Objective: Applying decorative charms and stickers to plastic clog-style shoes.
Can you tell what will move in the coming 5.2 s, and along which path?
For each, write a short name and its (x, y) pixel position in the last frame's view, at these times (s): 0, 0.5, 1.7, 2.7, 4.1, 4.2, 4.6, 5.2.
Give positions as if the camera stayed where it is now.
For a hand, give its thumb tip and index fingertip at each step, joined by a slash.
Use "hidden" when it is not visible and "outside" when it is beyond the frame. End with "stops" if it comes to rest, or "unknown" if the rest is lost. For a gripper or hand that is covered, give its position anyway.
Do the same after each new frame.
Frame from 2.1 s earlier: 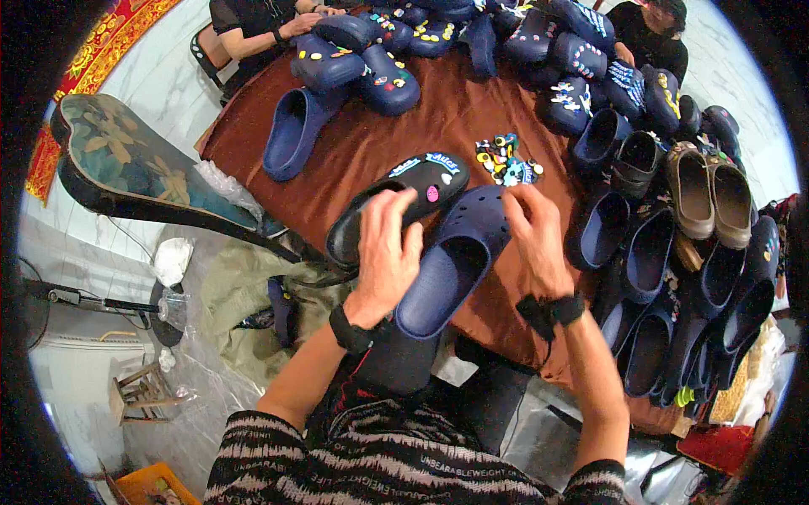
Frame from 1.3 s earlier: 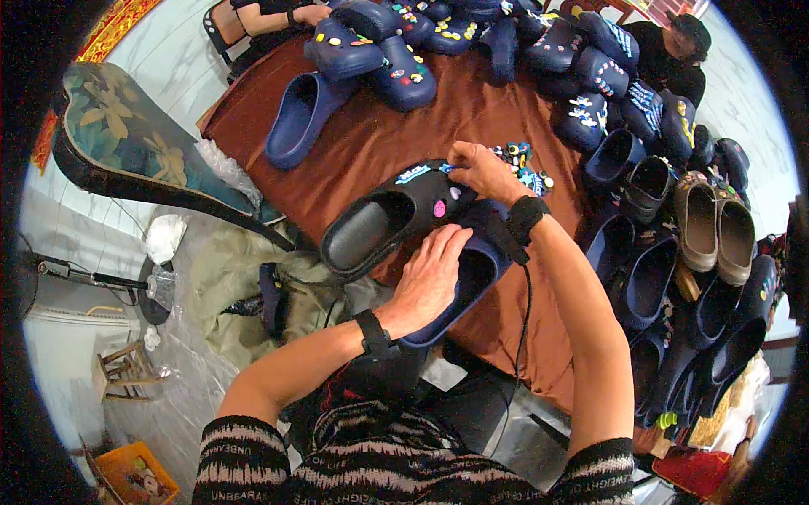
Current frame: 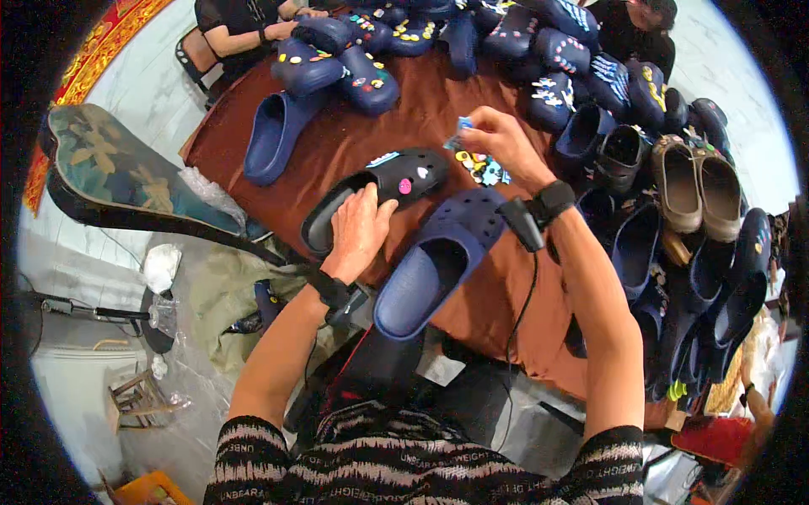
black clog: (377, 193) (369, 188) (369, 188) (369, 188) (358, 184) (361, 185) (371, 176) (369, 185)
blue Alice banner charm: (460, 130) (511, 210) (496, 213) (492, 209) hidden hidden (495, 212) (495, 212)
pink round charm: (406, 186) (406, 186) (406, 186) (406, 186) hidden hidden hidden (488, 219)
left hand: (391, 202)/(373, 194) (425, 262)/(429, 225) (425, 263)/(440, 224) unknown
right hand: (454, 142)/(457, 140) (510, 209)/(511, 210) (497, 210)/(505, 199) (494, 209)/(496, 199) (407, 181)/(409, 177) (407, 185)/(409, 183) (474, 158)/(484, 162) (488, 218)/(494, 235)

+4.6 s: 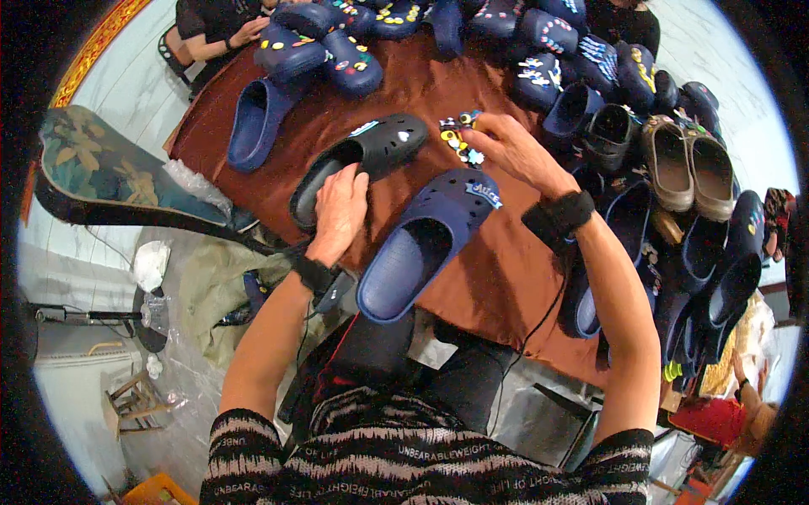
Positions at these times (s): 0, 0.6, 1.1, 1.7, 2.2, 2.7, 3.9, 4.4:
pink round charm: hidden (475, 200) (474, 215) (479, 205) (479, 206) (479, 216) stops
left hand: (360, 176)/(352, 165) (419, 238)/(422, 204) stops
right hand: (460, 139)/(471, 143) (476, 199)/(483, 216) (475, 212)/(487, 234) (479, 201)/(485, 222) (475, 204)/(493, 220) (476, 214)/(491, 233) (488, 192)/(505, 201) (487, 155)/(477, 137)

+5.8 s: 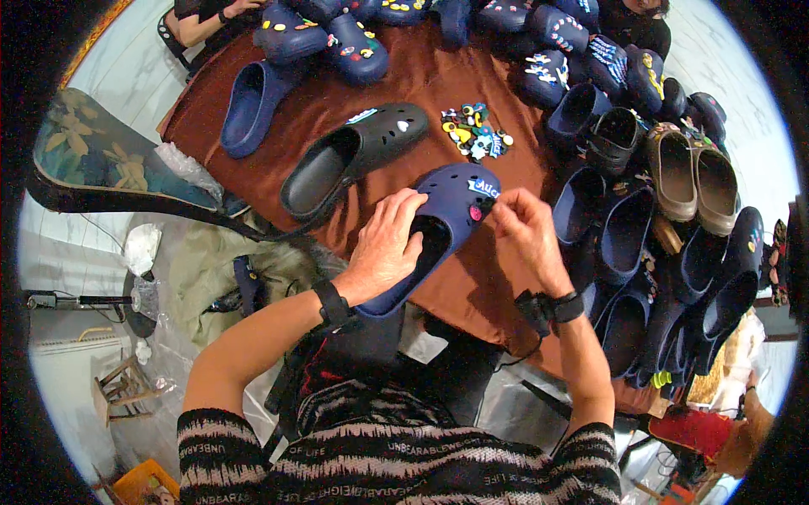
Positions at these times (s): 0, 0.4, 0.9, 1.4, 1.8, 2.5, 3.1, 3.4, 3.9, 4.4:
navy blue clog: (434, 234) (434, 234) (431, 234) (433, 237) hidden hidden (431, 238) (433, 236) (434, 239) (383, 216)
cake-shaped charm: (487, 203) (486, 167) (453, 167) (451, 168) (455, 170) (453, 175) (454, 179) (455, 176) stops
right hand: (495, 206)/(495, 211) (493, 173)/(496, 168) (464, 168)/(463, 165) (466, 171)/(459, 167) (468, 171)/(464, 171) (467, 181)/(457, 178) (455, 195)/(458, 191) (459, 194)/(458, 185) (471, 182)/(463, 168) (521, 139)/(522, 134)

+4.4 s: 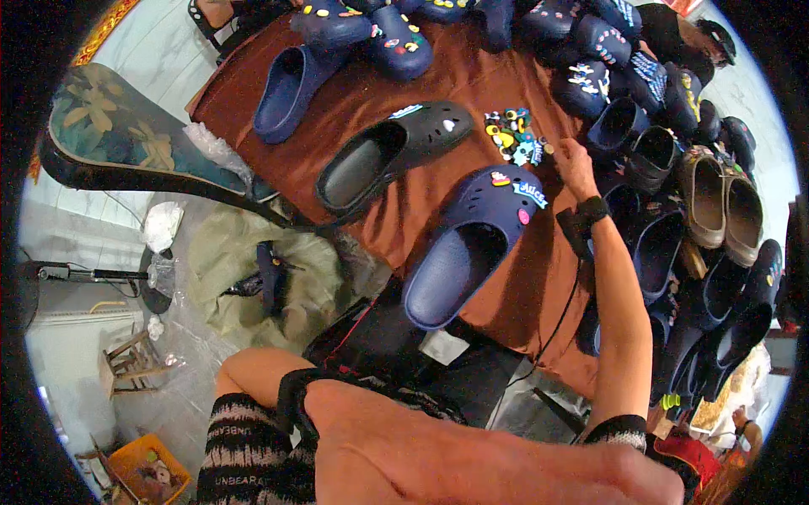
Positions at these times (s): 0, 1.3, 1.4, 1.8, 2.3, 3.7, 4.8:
pale yellow round charm: (549, 148) (503, 174) (487, 179) (479, 189) (474, 193) stops
left hand: outside (450, 234)/(450, 196) stops
right hand: (555, 147)/(557, 142) (500, 172)/(500, 171) (486, 176)/(489, 175) (478, 188)/(483, 185) (474, 189)/(474, 171) (518, 139)/(524, 133) (463, 201)/(478, 201)

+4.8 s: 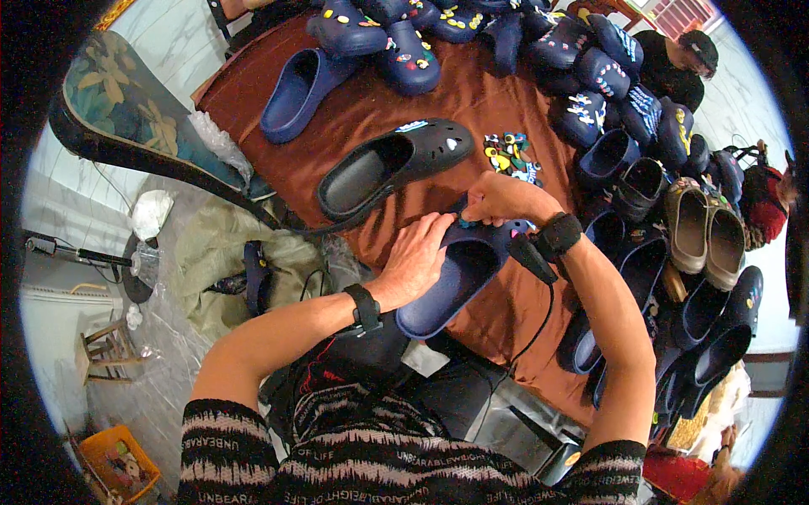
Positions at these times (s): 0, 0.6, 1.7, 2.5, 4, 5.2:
navy blue clog: (460, 265) (459, 265) (467, 263) (473, 255) (505, 285) (505, 285)
small dark charm: hidden hidden hidden (541, 188) (554, 186) (524, 160)
left hand: (440, 250)/(449, 216) (440, 253)/(450, 218) (436, 252)/(455, 218) (434, 247)/(453, 211) (470, 244)/(482, 211) (571, 273)/(588, 265)
right hand: (462, 217)/(476, 219) (465, 222)/(486, 219) (518, 219)/(510, 204) (547, 191)/(542, 186) (552, 186)/(555, 184) (520, 172)/(524, 168)

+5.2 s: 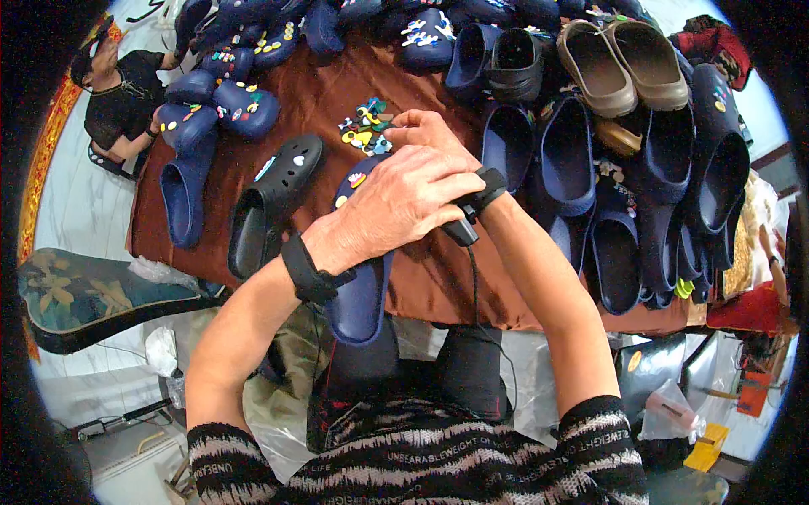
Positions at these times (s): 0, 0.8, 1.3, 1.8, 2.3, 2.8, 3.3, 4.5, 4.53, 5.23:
small dark charm: (387, 120) hidden hidden hidden hidden hidden hidden hidden hidden (425, 140)
left hand: (467, 206)/(478, 185) (470, 140)/(470, 137) (494, 123)/(485, 117) (484, 124)/(484, 111) (475, 153)/(475, 140) (447, 193)/(465, 184) (456, 195)/(466, 179) (454, 206)/(474, 190) (452, 209)/(472, 192) (329, 210)/(333, 191)
right hand: (388, 134)/(394, 127) (385, 124)/(398, 120) (382, 125)/(392, 120) (382, 135)/(389, 128) (358, 129)/(365, 122) (352, 140)/(352, 135) (366, 155)/(353, 142) (347, 143)/(344, 148) (346, 144)/(343, 149) (427, 148)/(425, 146)

